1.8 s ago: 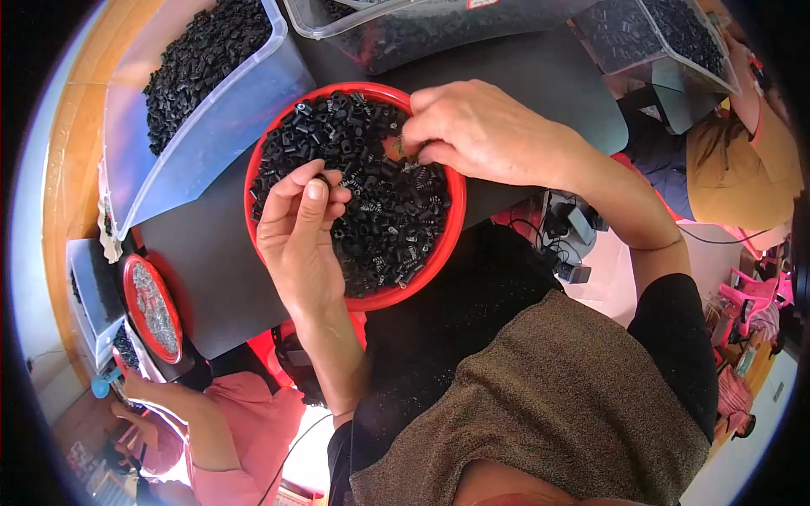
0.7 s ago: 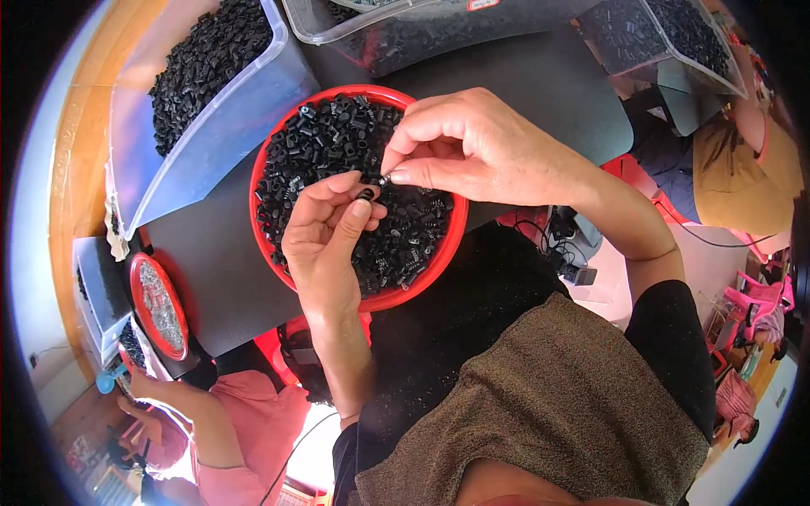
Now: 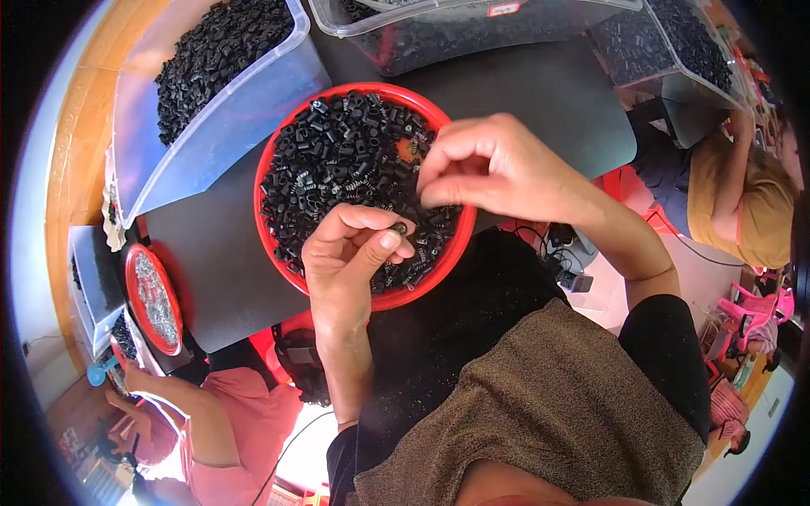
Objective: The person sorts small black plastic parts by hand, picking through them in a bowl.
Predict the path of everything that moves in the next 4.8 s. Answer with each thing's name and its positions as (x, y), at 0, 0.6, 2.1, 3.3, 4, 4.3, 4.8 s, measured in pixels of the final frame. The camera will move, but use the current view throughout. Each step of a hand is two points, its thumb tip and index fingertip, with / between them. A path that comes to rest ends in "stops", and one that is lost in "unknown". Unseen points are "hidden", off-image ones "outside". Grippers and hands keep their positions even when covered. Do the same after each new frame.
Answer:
small black plastic sleeve: (399, 229) (370, 227) (371, 201) (374, 201) (383, 202) (389, 201) (389, 208)
small clear plastic insert: hidden hidden (389, 173) (385, 194) (387, 193) hidden hidden
left hand: (394, 234)/(388, 220) (366, 233)/(356, 221) (364, 207)/(361, 188) (370, 205)/(365, 190) (379, 205)/(373, 196) (383, 206)/(378, 197) (383, 216)/(378, 211)
right hand: (432, 194)/(432, 183) (410, 147)/(413, 134) (399, 172)/(374, 164) (397, 191)/(378, 174) (399, 192)/(395, 198) (400, 194)/(398, 201) (403, 209)/(404, 213)

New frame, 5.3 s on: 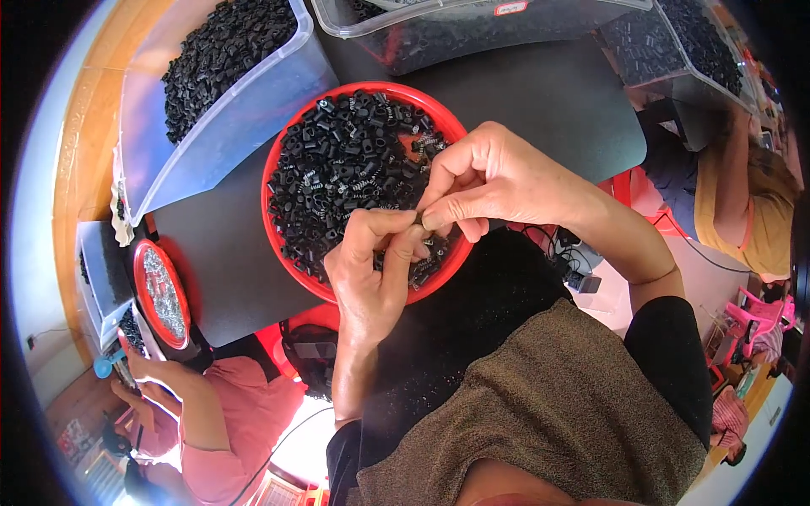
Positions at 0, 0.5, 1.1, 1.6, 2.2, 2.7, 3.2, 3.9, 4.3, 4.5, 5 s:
black pin with metal spring: hidden hidden hidden hidden (419, 123) (436, 118) (407, 137) (394, 165) (387, 181) (387, 185) (373, 181)
left hand: (409, 229)/(407, 223) (139, 109)/(125, 95) (371, 126)/(372, 111) (367, 128)/(372, 111) (372, 129)/(371, 124) (364, 129)/(359, 126) (393, 156)/(392, 150) (380, 177)/(376, 164) (379, 190)/(374, 186) (380, 196)/(382, 194) (368, 191)/(362, 182)
right hand: (430, 227)/(429, 223) (448, 157)/(445, 160) (441, 131)/(446, 123) (419, 133)/(430, 129) (425, 121)/(427, 122) (443, 108)/(442, 119) (417, 131)/(411, 132) (400, 166)/(402, 165) (403, 179)/(402, 169) (403, 182)/(404, 172) (390, 192)/(393, 177)

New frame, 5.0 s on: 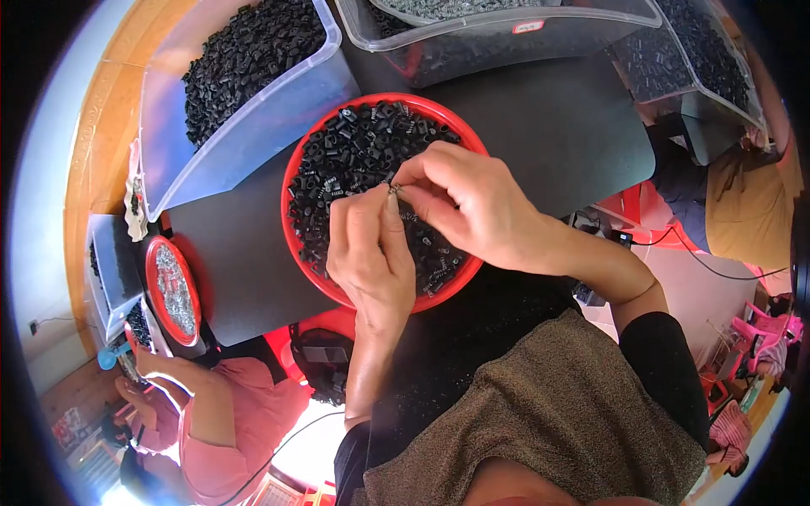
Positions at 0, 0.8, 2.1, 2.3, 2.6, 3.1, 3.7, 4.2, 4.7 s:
small black plastic sleeve: hidden (380, 201) (417, 254) (416, 255) (416, 256) (388, 247) (386, 214) (391, 211) (392, 218)
small clear plastic insert: hidden hidden hidden hidden hidden hidden (412, 180) (399, 209) (399, 214)
left hand: (388, 198)/(383, 190) (371, 202)/(372, 187) (412, 258)/(396, 230) (423, 262)/(402, 230) (412, 257)/(403, 238) (385, 250)/(377, 235) (383, 221)/(377, 205) (386, 217)/(381, 202) (386, 223)/(381, 210)
right hand: (410, 200)/(412, 186) (413, 183)/(416, 172) (436, 252)/(433, 241) (442, 274)/(432, 258) (438, 259)/(440, 238) (444, 161)/(450, 157) (424, 192)/(429, 182) (410, 217)/(413, 212) (410, 222)/(409, 219)

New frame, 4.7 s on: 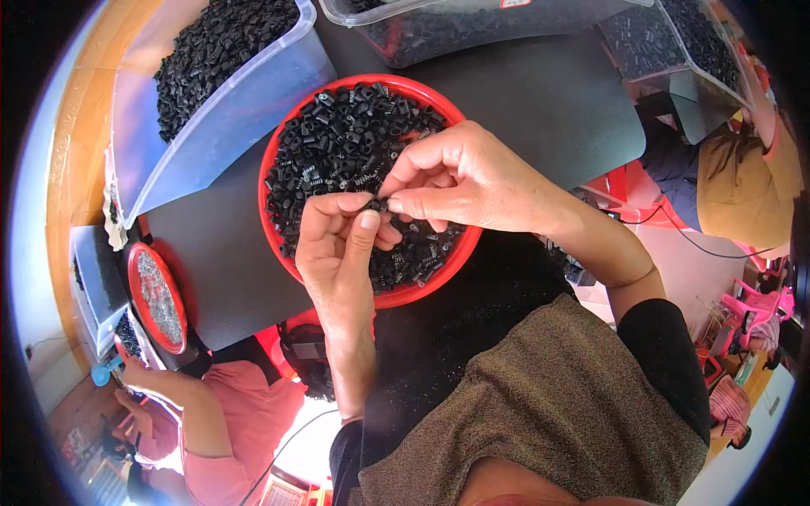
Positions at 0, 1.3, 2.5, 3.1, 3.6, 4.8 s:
small black plastic sleeve: (376, 206) (388, 204) (385, 200) (388, 204) (398, 212) (406, 213)
left hand: (370, 212)/(364, 198) (382, 217)/(375, 208) (379, 211)/(374, 205) (383, 211)/(377, 202) (389, 220)/(386, 216) (401, 224)/(393, 211)
right hand: (395, 209)/(394, 207) (401, 198)/(391, 192) (401, 198)/(389, 163) (405, 199)/(391, 163) (412, 209)/(397, 185) (423, 217)/(425, 220)

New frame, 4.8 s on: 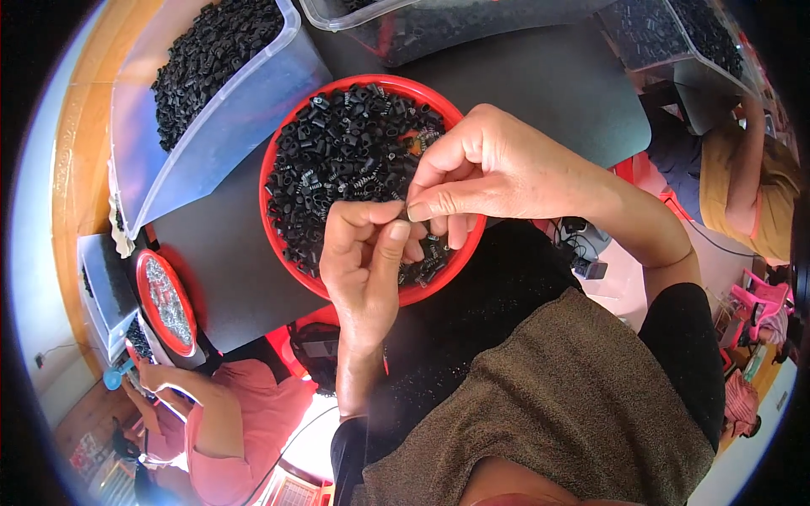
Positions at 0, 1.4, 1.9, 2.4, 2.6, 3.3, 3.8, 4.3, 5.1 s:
small black plastic sleeve: (404, 215) (404, 218) (434, 231) (500, 295) (326, 219) hidden hidden hidden hidden
black pin with metal spring: hidden hidden hidden hidden hidden hidden (342, 179) (344, 185) (388, 166)
left hand: (400, 226)/(391, 212) (392, 229)/(389, 217) (419, 238)/(421, 231) (461, 294)/(434, 261) (418, 293)/(402, 273) (326, 245)/(323, 236) (326, 210)/(323, 197) (336, 196)/(334, 191) (335, 208)/(342, 211)
right hand: (420, 219)/(423, 221) (420, 218)/(426, 218) (439, 235)/(442, 232) (515, 297)/(513, 281) (433, 238)/(404, 180) (379, 175)/(370, 163) (367, 181)/(365, 169) (357, 178)/(361, 164) (400, 175)/(407, 162)

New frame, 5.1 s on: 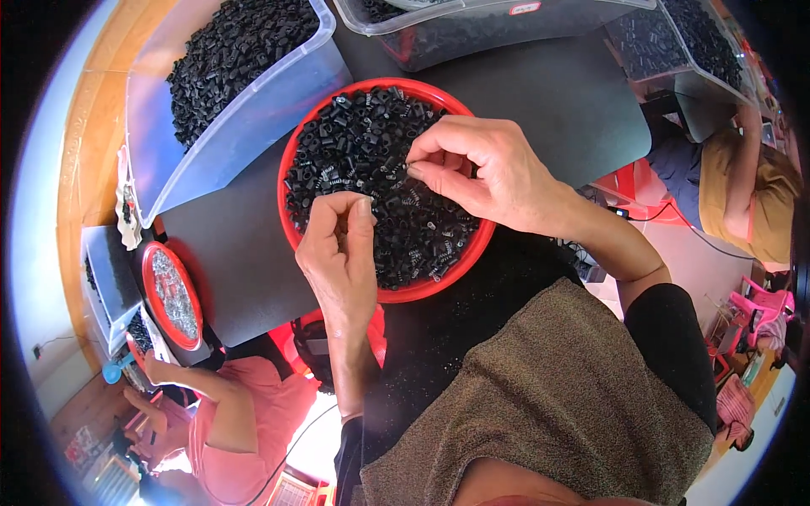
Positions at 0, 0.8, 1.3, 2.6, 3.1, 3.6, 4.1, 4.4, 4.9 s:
black pin with metal spring: (409, 166) (383, 211) hidden (421, 159) (422, 157) (414, 153) (366, 189) (363, 205) (362, 197)
left hand: (354, 205)/(360, 208) (373, 216)/(372, 208) (354, 217)/(367, 222) (359, 172)/(361, 164) (359, 171)/(354, 164) (349, 173)/(338, 169) (350, 207)/(345, 191) (343, 202)/(340, 181) (358, 213)/(329, 175)
right hand: (420, 175)/(426, 163) (399, 220)/(402, 217) (412, 225)/(401, 206) (440, 170)/(442, 157) (442, 165)/(442, 153) (433, 162)/(435, 149) (390, 198)/(396, 183) (384, 212)/(386, 198) (385, 202)/(388, 188)

